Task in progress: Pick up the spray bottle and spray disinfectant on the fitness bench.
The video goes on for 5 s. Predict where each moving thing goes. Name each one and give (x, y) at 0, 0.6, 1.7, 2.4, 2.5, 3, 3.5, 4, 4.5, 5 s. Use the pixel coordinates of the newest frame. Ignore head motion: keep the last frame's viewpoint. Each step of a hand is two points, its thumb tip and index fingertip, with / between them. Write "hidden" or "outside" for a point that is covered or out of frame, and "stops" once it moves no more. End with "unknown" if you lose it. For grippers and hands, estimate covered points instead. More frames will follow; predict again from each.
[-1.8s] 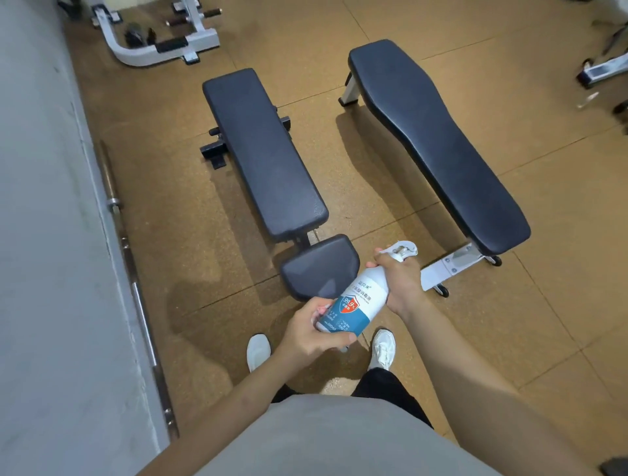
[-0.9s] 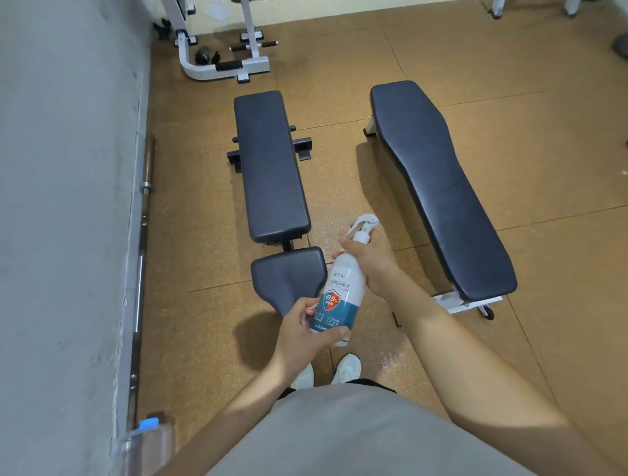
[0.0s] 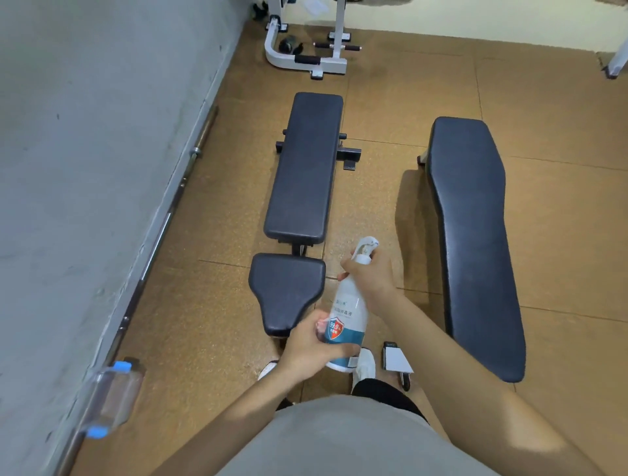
white spray bottle with teal label: (349, 309) (397, 286) (386, 156) (408, 90) (410, 88) (403, 60) (382, 37) (379, 18) (377, 3) (374, 22)
pink and white rag: (322, 325) (377, 306) (369, 173) (399, 102) (400, 99) (393, 70) (372, 52) (373, 29) (381, 10) (385, 36)
left hand: (358, 348)/(339, 322) (418, 324)/(390, 305) (405, 172)/(381, 174) (434, 96)/(405, 105) (435, 94)/(406, 104) (423, 62)/(399, 75) (395, 47)/(377, 51) (396, 20)/(379, 29) outside/(381, 11) (392, 17)/(379, 34)
right hand: (345, 263)/(353, 259) (383, 246)/(388, 240) (367, 125)/(369, 123) (386, 68)/(388, 65) (389, 67)/(391, 63) (384, 42)/(388, 38) (366, 21)/(367, 16) (360, 7)/(363, 8) (351, 2)/(349, 2) (348, 24)/(348, 23)

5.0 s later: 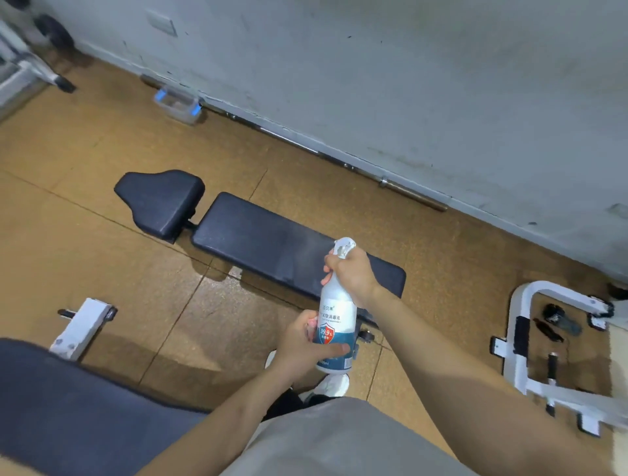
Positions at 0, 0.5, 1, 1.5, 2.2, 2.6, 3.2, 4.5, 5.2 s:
white spray bottle with teal label: (338, 311) (336, 303) (447, 319) (486, 358) outside outside outside outside outside
pink and white rag: (312, 326) (315, 321) (435, 343) (476, 385) outside outside outside outside outside
left hand: (344, 348)/(326, 321) (351, 336)/(329, 316) (482, 352)/(440, 337) (523, 395)/(480, 372) outside outside outside outside outside
right hand: (329, 262)/(329, 260) (315, 255)/(318, 250) (414, 278)/(419, 279) (452, 310)/(455, 308) (471, 461)/(475, 455) outside outside outside outside

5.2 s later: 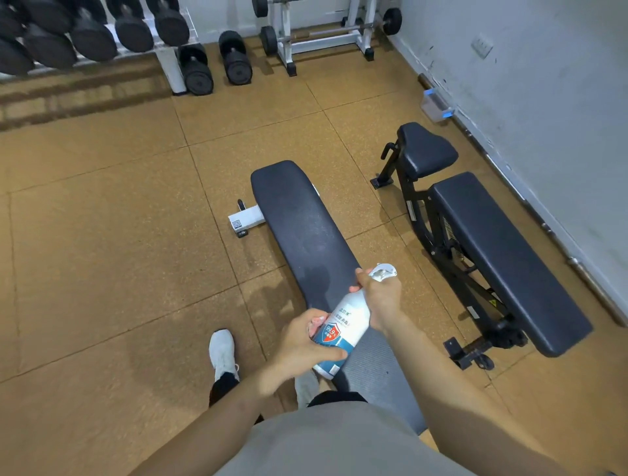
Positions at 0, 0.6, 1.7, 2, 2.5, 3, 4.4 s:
white spray bottle with teal label: (348, 322) (260, 237) (247, 170) (232, 189) (252, 247) (309, 360) (353, 453)
pink and white rag: (316, 324) (235, 232) (223, 160) (214, 175) (237, 226) (297, 330) (343, 408)
left hand: (346, 357)/(333, 324) (246, 269)/(250, 237) (225, 184)/(235, 169) (204, 201)/(223, 186) (219, 257)/(245, 237) (270, 372)/(301, 344) (314, 450)/(343, 429)
right hand: (355, 274)/(365, 274) (282, 194)/(289, 199) (273, 148)/(277, 152) (267, 167)/(271, 171) (295, 229)/(297, 239) (359, 349)/(362, 362) (403, 459)/(414, 470)

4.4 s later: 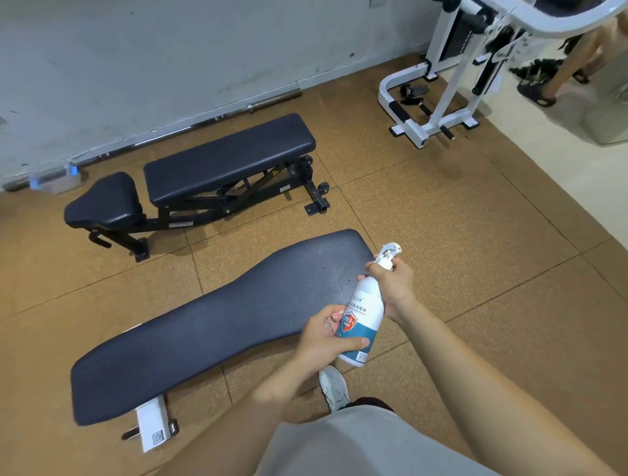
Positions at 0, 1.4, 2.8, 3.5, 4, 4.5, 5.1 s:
white spray bottle with teal label: (365, 310) (178, 430) outside outside outside (132, 448) outside
pink and white rag: (334, 318) (152, 465) outside outside outside (100, 444) outside
left hand: (364, 346)/(350, 318) (196, 474)/(170, 449) outside outside outside/(65, 469) outside/(126, 434) outside
right hand: (366, 269)/(372, 262) (154, 391)/(160, 375) outside outside/(4, 472) (98, 432)/(111, 428) (164, 395)/(175, 394) outside

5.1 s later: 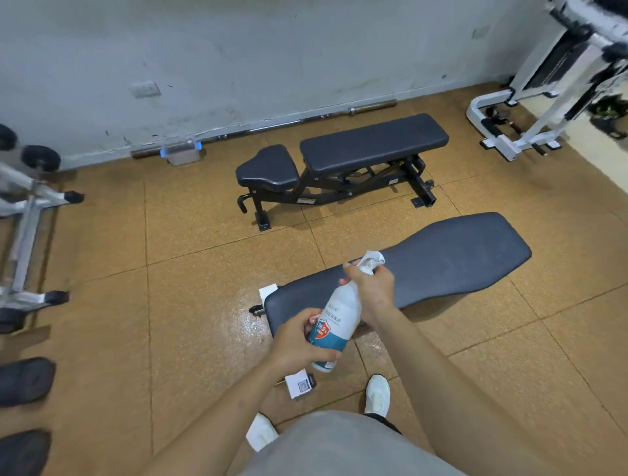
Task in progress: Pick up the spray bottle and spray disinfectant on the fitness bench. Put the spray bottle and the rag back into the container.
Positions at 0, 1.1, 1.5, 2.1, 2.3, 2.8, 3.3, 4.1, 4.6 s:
white spray bottle with teal label: (339, 315) (108, 295) (81, 222) (65, 139) (66, 110) (120, 73) (138, 67) (157, 121) (156, 120)
pink and white rag: (313, 321) (25, 330) outside outside outside (67, 79) (100, 78) (141, 118) (141, 118)
left hand: (340, 360)/(327, 320) (6, 326)/(19, 317) outside outside outside (65, 76)/(64, 77) (99, 77)/(97, 74) (139, 105)/(141, 108) (151, 114)/(150, 114)
right hand: (344, 268)/(353, 271) (92, 304)/(114, 287) (64, 225)/(88, 216) (49, 138)/(74, 136) (54, 109)/(74, 109) (110, 72)/(129, 74) (129, 70)/(145, 68) (155, 123)/(159, 121) (158, 123)/(160, 120)

